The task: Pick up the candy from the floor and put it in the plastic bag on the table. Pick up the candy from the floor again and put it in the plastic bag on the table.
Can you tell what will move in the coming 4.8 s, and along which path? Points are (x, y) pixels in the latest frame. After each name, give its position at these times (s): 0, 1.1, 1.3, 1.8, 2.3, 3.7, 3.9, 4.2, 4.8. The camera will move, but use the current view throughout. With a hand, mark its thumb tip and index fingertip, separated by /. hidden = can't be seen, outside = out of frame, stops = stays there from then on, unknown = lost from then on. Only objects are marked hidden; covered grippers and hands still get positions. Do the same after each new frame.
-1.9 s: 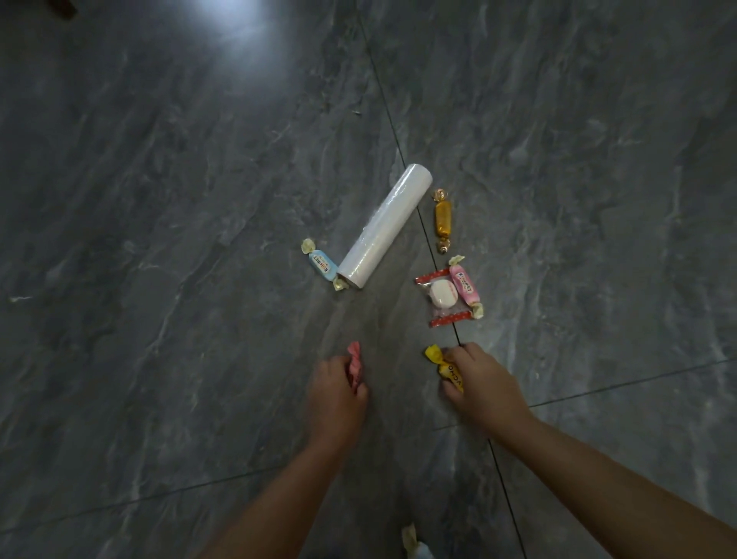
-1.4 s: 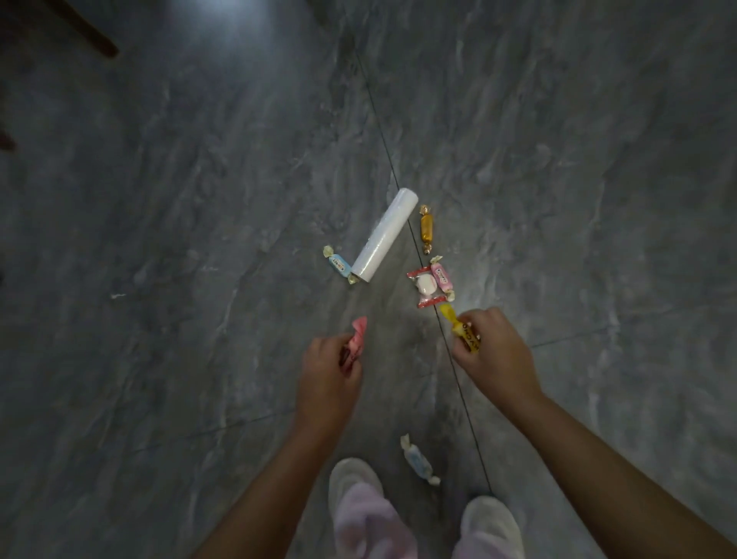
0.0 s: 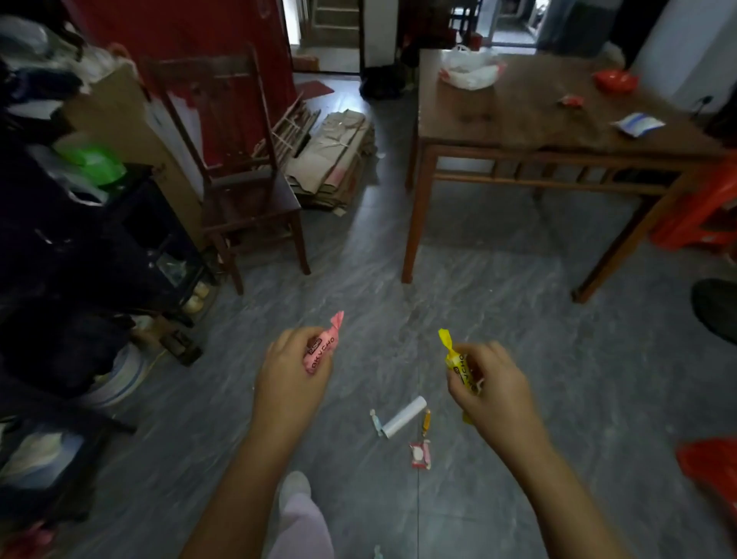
coral pink wrapped candy: (321, 345) (324, 95) (339, 83) (348, 42) (400, 29) (474, 46) (474, 50) (469, 43) (460, 27)
yellow wrapped candy: (459, 368) (380, 119) (390, 108) (383, 54) (433, 55) (482, 77) stops
left hand: (327, 348)/(325, 333) (327, 108)/(328, 100) (342, 96)/(343, 91) (352, 54)/(353, 50) (402, 44)/(403, 40) (475, 66)/(477, 65) (475, 68)/(477, 68) (470, 52)/(477, 52) (429, 65)/(435, 71)
right hand: (450, 370)/(451, 356) (377, 122)/(379, 116) (386, 111)/(390, 106) (380, 56)/(384, 52) (431, 56)/(436, 53) (475, 54)/(483, 51) (471, 53)/(478, 50) (465, 57)/(473, 57) (410, 80)/(413, 80)

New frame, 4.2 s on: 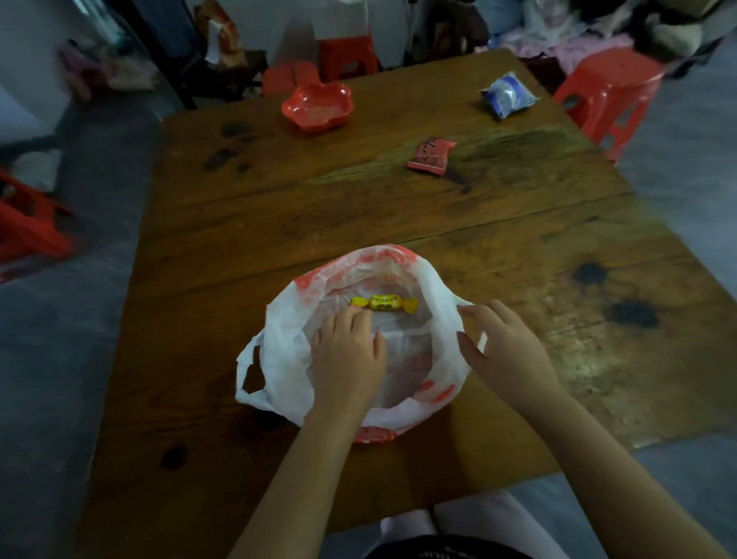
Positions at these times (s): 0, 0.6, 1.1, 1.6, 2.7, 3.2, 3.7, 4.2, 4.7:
coral pink wrapped candy: (365, 331) (426, 356) hidden hidden hidden hidden hidden hidden hidden
left hand: (378, 329)/(368, 308) (706, 432)/(693, 401) outside outside outside outside outside outside outside
right hand: (460, 334)/(460, 308) outside outside outside outside outside outside outside outside

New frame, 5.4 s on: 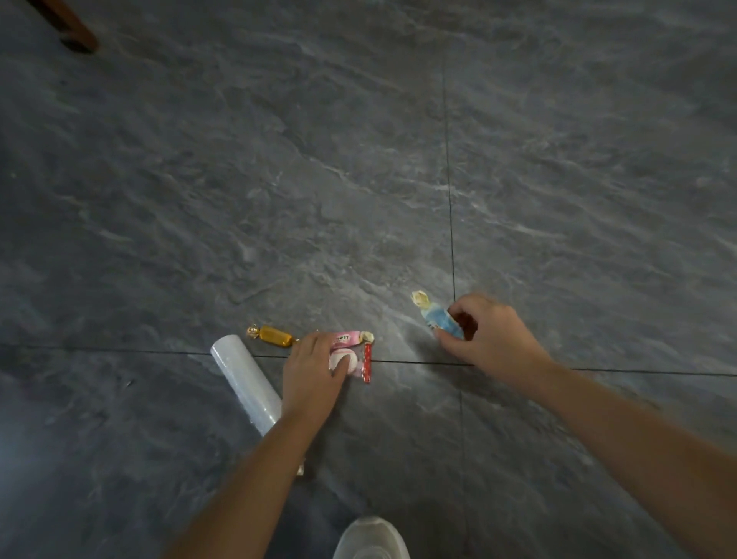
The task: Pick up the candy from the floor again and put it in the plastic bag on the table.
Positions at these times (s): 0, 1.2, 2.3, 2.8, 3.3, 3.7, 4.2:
blue wrapped candy: (442, 320) (474, 321) hidden hidden hidden hidden hidden
right hand: (436, 332)/(449, 327) (461, 335)/(491, 337) unknown

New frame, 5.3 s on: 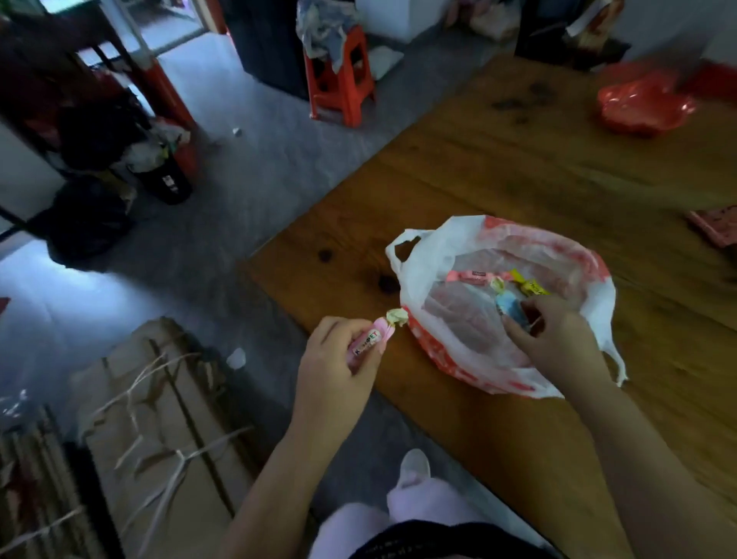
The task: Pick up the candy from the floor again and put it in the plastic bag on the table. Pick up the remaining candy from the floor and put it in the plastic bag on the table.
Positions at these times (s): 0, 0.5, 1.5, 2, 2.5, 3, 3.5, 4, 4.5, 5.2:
light pink candy with cream ends: (368, 341) (406, 265) (483, 289) (482, 278) hidden hidden hidden hidden hidden hidden
left hand: (385, 341)/(377, 326) (419, 278)/(414, 263) (487, 292)/(490, 277) (555, 380)/(571, 365) outside unknown
right hand: (503, 317)/(518, 308) (514, 296)/(531, 296) (543, 318)/(560, 314) (631, 475)/(678, 477) outside unknown

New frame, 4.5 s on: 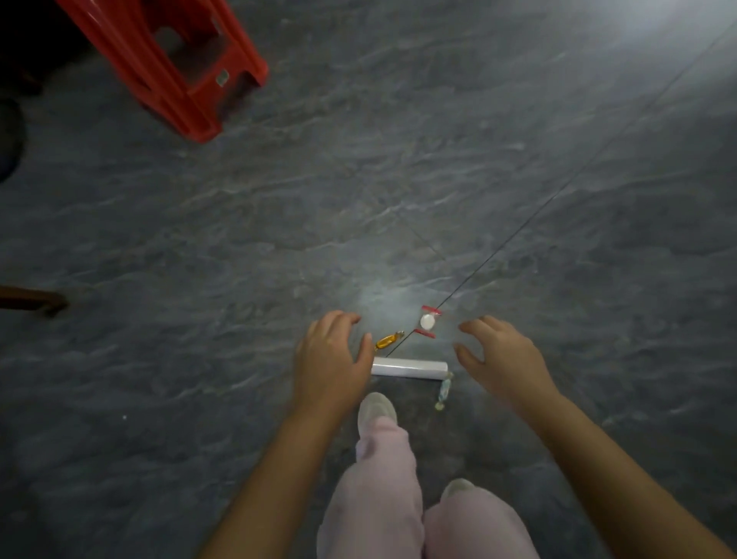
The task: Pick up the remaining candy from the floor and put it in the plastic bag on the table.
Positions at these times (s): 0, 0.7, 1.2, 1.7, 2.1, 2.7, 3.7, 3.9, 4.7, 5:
round white candy in red-edged wrapper: (427, 322) (424, 321) (427, 319) (439, 324) (451, 326) (446, 311) hidden hidden hidden hidden
gold foil candy: (387, 341) (387, 341) (387, 341) (387, 340) (386, 335) (359, 318) hidden hidden hidden hidden
left hand: (364, 331)/(356, 317) (367, 333)/(363, 325) (372, 342)/(370, 336) (391, 345)/(386, 333) (385, 340)/(382, 333) (358, 326)/(355, 317) unknown
right hand: (457, 343)/(459, 324) (414, 331)/(419, 310) (425, 325)/(424, 313) (433, 327)/(432, 318) (445, 330)/(445, 318) (436, 312)/(436, 299) unknown

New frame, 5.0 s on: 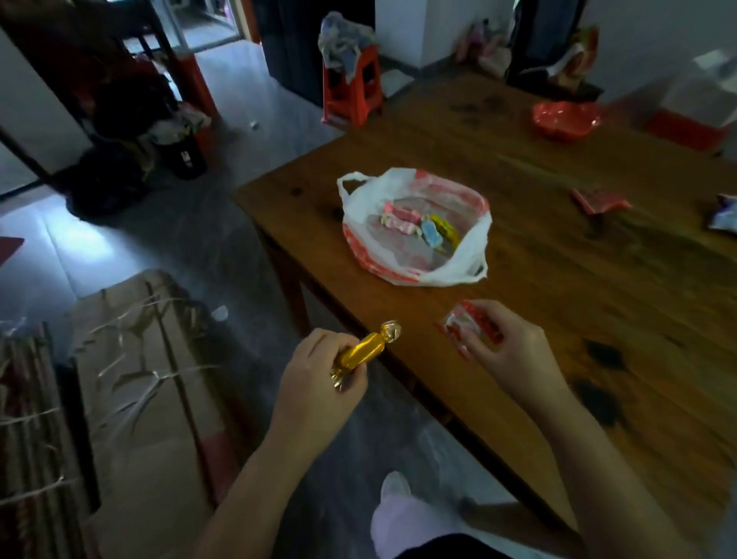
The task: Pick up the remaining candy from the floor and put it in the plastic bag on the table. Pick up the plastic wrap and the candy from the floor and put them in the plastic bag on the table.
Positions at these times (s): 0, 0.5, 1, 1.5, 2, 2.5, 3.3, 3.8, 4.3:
round white candy in red-edged wrapper: (468, 327) (430, 240) (425, 243) (423, 243) (423, 243) (423, 243) hidden hidden hidden
gold foil candy: (363, 352) (337, 212) (359, 182) (391, 221) (389, 224) (389, 224) hidden hidden hidden
left hand: (360, 367)/(361, 349) (335, 225)/(338, 213) (356, 193)/(361, 183) (389, 226)/(400, 217) (382, 203)/(388, 197) (390, 252)/(407, 250) outside outside outside
right hand: (455, 330)/(455, 303) (417, 231)/(424, 217) (418, 222)/(431, 222) (431, 213)/(450, 207) (426, 227)/(438, 215) (417, 330)/(440, 322) outside unknown

